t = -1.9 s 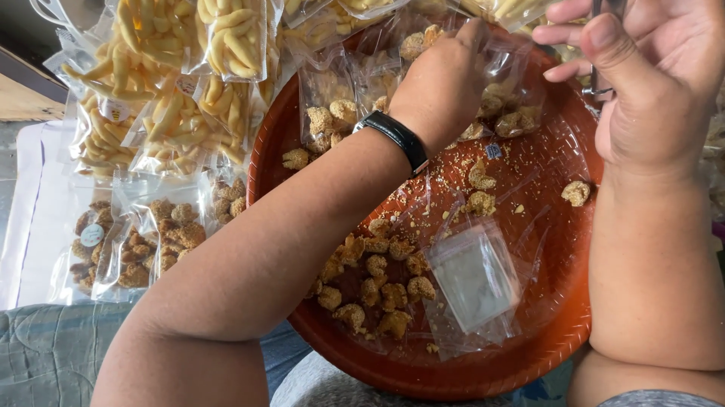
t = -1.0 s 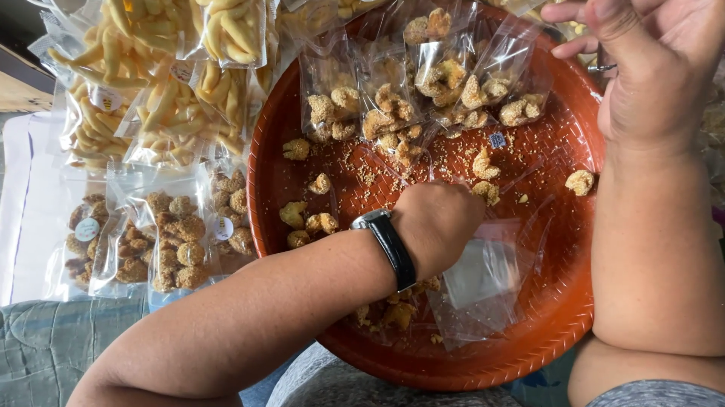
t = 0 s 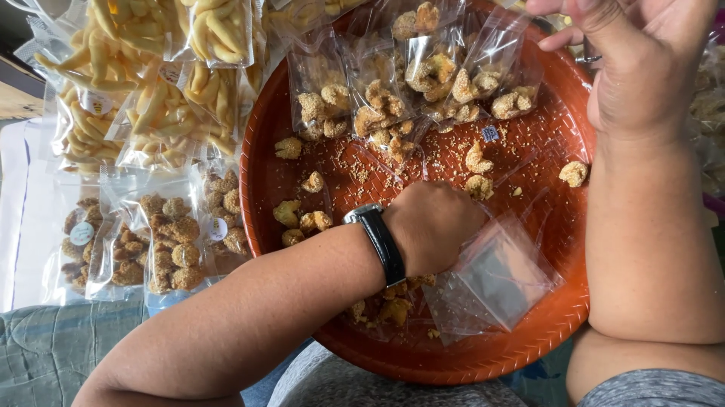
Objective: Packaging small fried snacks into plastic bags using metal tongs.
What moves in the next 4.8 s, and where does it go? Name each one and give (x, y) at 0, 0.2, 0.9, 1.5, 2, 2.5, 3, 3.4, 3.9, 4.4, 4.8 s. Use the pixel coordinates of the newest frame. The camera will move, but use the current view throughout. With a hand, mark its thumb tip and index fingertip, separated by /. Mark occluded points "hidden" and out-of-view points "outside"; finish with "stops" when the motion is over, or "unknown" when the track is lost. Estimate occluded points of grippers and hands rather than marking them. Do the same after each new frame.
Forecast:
metal tongs: (589, 47) (588, 50) (586, 50) (584, 50) (580, 49) outside (456, 88) (387, 163) (388, 160) (524, 38) (541, 33)
small clear plastic bag: hidden hidden hidden (544, 245) (487, 117) (383, 67) (290, 54) (276, 56) (284, 58) (376, 66) (369, 59)
stack of empty clear zip bags: (504, 274) (517, 278) (523, 278) (499, 278) stops
sesame fried snack piece: (313, 182) (313, 182) (313, 182) (313, 182) (313, 182) (313, 182) (313, 182) (313, 182) (324, 174) (426, 16) (439, 14)
left hand: (456, 241)/(457, 246) (455, 252)/(499, 235) (458, 249)/(490, 234) (495, 227)/(512, 223) (450, 144)/(449, 143) (384, 89)/(371, 91) (268, 33)/(263, 39) (260, 34)/(259, 42) (275, 38)/(269, 43) (377, 93)/(364, 93) (367, 84)/(356, 78)
right hand: outside outside outside outside outside (547, 6)/outside (459, 119)/(458, 68) (399, 178)/(388, 135) (400, 170)/(390, 141) (513, 66)/(547, 10) (527, 63)/(563, 8)

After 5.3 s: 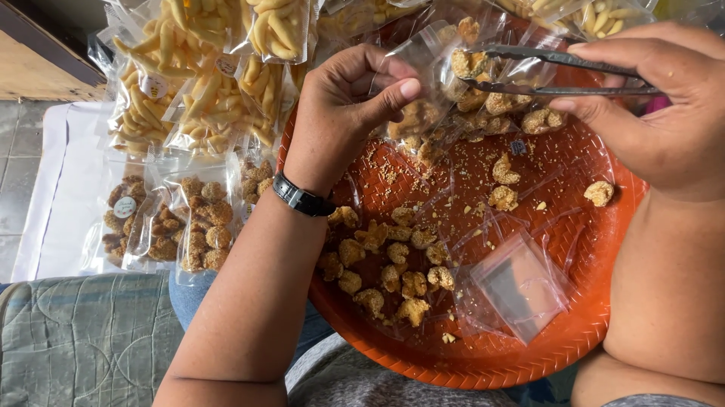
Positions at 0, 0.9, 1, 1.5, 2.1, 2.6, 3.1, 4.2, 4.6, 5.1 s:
metal tongs: (555, 71) (480, 127) (464, 132) (504, 107) (469, 188) (472, 176) (527, 112) (513, 79) (492, 95) (608, 137)
small clear plastic bag: (421, 68) (435, 138) (433, 141) (426, 123) (387, 84) (389, 83) (414, 118) (435, 83) (442, 98) (434, 91)
sesame fried snack piece: (467, 63) hidden hidden hidden (354, 100) (357, 101) hidden hidden hidden hidden
sesame fried snack piece: (402, 216) (402, 216) (402, 216) (402, 216) (402, 216) (408, 196) (437, 114) (432, 59) (412, 98) (397, 89)
left hand: (420, 91)/(411, 84) (438, 116)/(454, 130) (439, 116)/(449, 141) (410, 88)/(425, 116) (353, 44)/(385, 48) (359, 44)/(387, 51) (403, 80)/(417, 103) (386, 70)/(424, 57) (394, 72)/(433, 51) (379, 63)/(425, 60)
right hand: (551, 96)/(580, 47) (494, 134)/(496, 100) (483, 141)/(484, 109) (513, 128)/(521, 77) (488, 196)/(470, 163) (493, 188)/(477, 152) (524, 133)/(534, 89) (500, 98)/(533, 59) (489, 123)/(512, 72) (620, 168)/(631, 118)

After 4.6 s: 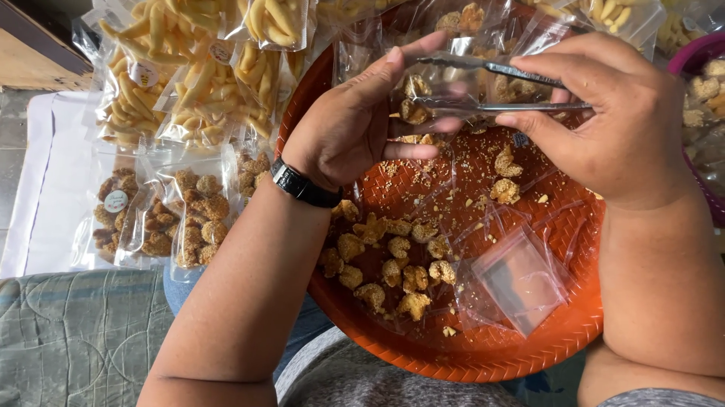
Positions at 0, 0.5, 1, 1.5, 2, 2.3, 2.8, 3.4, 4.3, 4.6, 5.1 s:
metal tongs: (498, 86) (613, 130) (568, 166) (637, 98) (513, 65) (558, 60) (549, 70) (602, 36) (491, 233) (564, 220) (621, 61)
small clear plastic bag: (447, 88) (440, 81) (440, 83) (444, 82) (443, 81) (443, 78) (445, 84) (427, 64) (431, 59) (434, 63) (443, 77)
sesame fried snack piece: (417, 88) (401, 78) (403, 80) (403, 82) hidden hidden hidden hidden hidden hidden hidden
sesame fried snack piece: (506, 163) (506, 163) (503, 159) (532, 78) (428, 74) (422, 72) (425, 80) (409, 63) (409, 56) (408, 59) (422, 74)
sesame fried snack piece: (438, 246) (438, 246) (438, 246) (438, 246) (438, 246) (438, 246) (438, 246) (438, 246) (447, 238) (496, 226) (533, 61)
left hand: (399, 61)/(439, 39) (383, 50)/(429, 49) (387, 55)/(433, 51) (388, 55)/(437, 55) (399, 63)/(433, 67) (393, 59)/(422, 57) (399, 62)/(444, 59) (391, 58)/(415, 58) (396, 57)/(428, 42) (393, 58)/(422, 50) (407, 65)/(444, 60)
right hand: (495, 115)/(520, 62) (624, 162)/(637, 111) (572, 185)/(587, 152) (645, 128)/(673, 72) (519, 80)/(537, 29) (564, 83)/(587, 21) (551, 90)/(571, 34) (598, 68)/(629, 7) (520, 240)/(513, 214) (585, 238)/(571, 197) (646, 82)/(668, 26)

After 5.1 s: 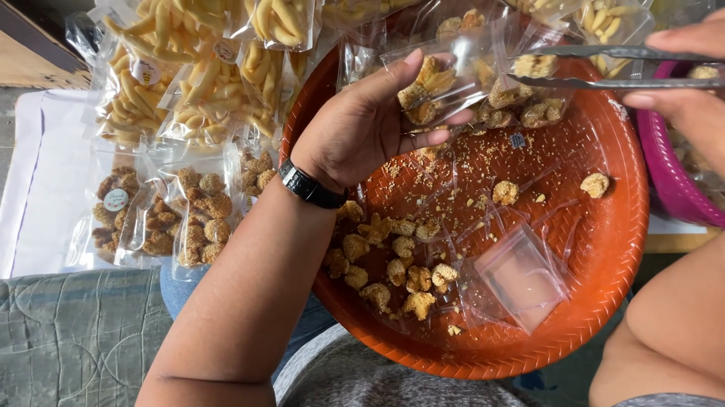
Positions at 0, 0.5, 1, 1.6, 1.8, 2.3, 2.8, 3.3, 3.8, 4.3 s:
metal tongs: (617, 67) (582, 53) (576, 60) (563, 45) (554, 60) (609, 21) (512, 33) (490, 41) (488, 88) (494, 92)
small clear plastic bag: (451, 79) (445, 81) (458, 81) (456, 73) (453, 78) (432, 61) (432, 72) (463, 90) (467, 123) (471, 131)
sesame fried snack piece: (534, 66) (490, 56) (488, 61) (432, 56) (429, 66) hidden hidden hidden hidden hidden
left hand: (417, 67)/(451, 63) (411, 60)/(458, 51) (419, 67)/(461, 63) (404, 53)/(439, 47) (408, 51)/(461, 62) (403, 50)/(437, 47) (419, 65)/(445, 51) (446, 89)/(465, 82) (477, 156)/(470, 100) (464, 138)/(463, 113)
right hand: (641, 87)/(662, 33) (586, 76)/(604, 22) (581, 81)/(600, 27) (572, 75)/(588, 13) (549, 78)/(560, 30) (588, 55)/(599, 16) (523, 124)/(508, 45) (518, 104)/(509, 64) (511, 139)/(503, 81) (518, 142)/(513, 88)

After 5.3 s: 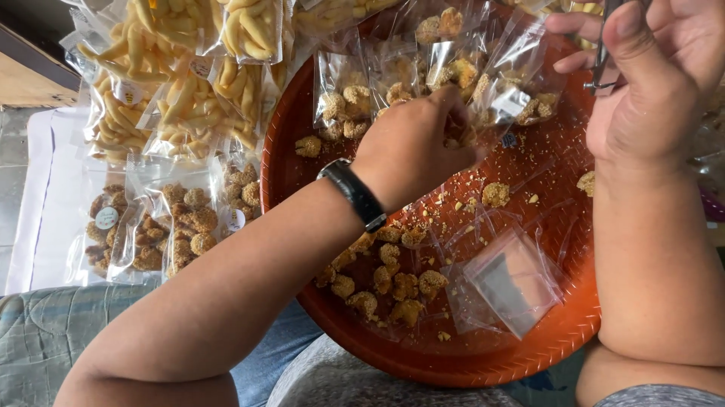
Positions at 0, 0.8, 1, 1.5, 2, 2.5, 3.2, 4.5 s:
metal tongs: (604, 45) (606, 54) (611, 52) (609, 49) (613, 46) (614, 45) (617, 36) (413, 218)
small clear plastic bag: (481, 119) (465, 138) (461, 143) (451, 154) stops
small clear plastic bag: hidden hidden hidden hidden hidden (579, 215) (408, 77) (358, 62)
stack of empty clear zip bags: (512, 283) (512, 283) (512, 283) (512, 283) (528, 315) (509, 281) stops
left hand: (479, 156)/(464, 133) (477, 166)/(476, 83) (489, 153)/(513, 101) (507, 302)/(522, 300) (524, 304)/(528, 301) (529, 207)/(545, 196) (410, 86)/(406, 89) (344, 53)/(322, 52)
right hand: (619, 8)/outside (622, 8)/outside (632, 6)/outside (631, 5)/outside (637, 2)/outside (637, 1)/outside (628, 10)/outside (438, 216)/(428, 196)

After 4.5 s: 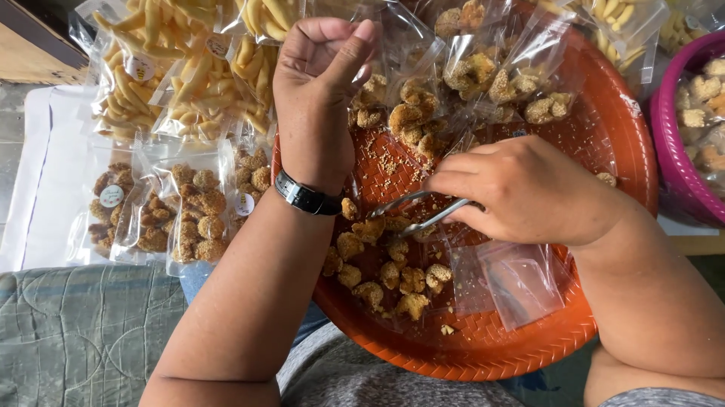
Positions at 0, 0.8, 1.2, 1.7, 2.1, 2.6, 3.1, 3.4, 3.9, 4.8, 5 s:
metal tongs: (425, 210) (514, 130) (533, 81) (520, 80) (498, 68) (502, 62) (510, 57) (506, 58) (505, 60) (511, 51) (502, 54)
small clear plastic bag: (385, 45) (363, 41) (365, 47) (359, 47) (368, 45) (369, 46) (374, 50) (381, 53) (371, 44) (397, 59) (400, 66)
sesame fried snack piece: (369, 231) (410, 127) (443, 54) (431, 61) (428, 61) (427, 55) (434, 47) (429, 50) (429, 53) (435, 40) (426, 41)
left hand: (372, 35)/(349, 34) (360, 31)/(349, 28) (369, 32)/(368, 27) (360, 34)/(369, 24) (362, 32)/(363, 35) (369, 39)/(375, 28) (381, 41)/(394, 44) (386, 43)/(396, 53) (379, 37)/(368, 58) (384, 38)/(412, 24) (415, 60)/(428, 44)
right hand: (450, 209)/(441, 189) (515, 154)/(521, 108) (522, 112)/(553, 61) (518, 102)/(549, 61) (549, 62)/(543, 58) (558, 57)/(536, 59) (570, 45)/(545, 50) (561, 48)/(544, 52) (559, 48)/(541, 52) (565, 43)/(549, 47) (563, 47)/(541, 49)

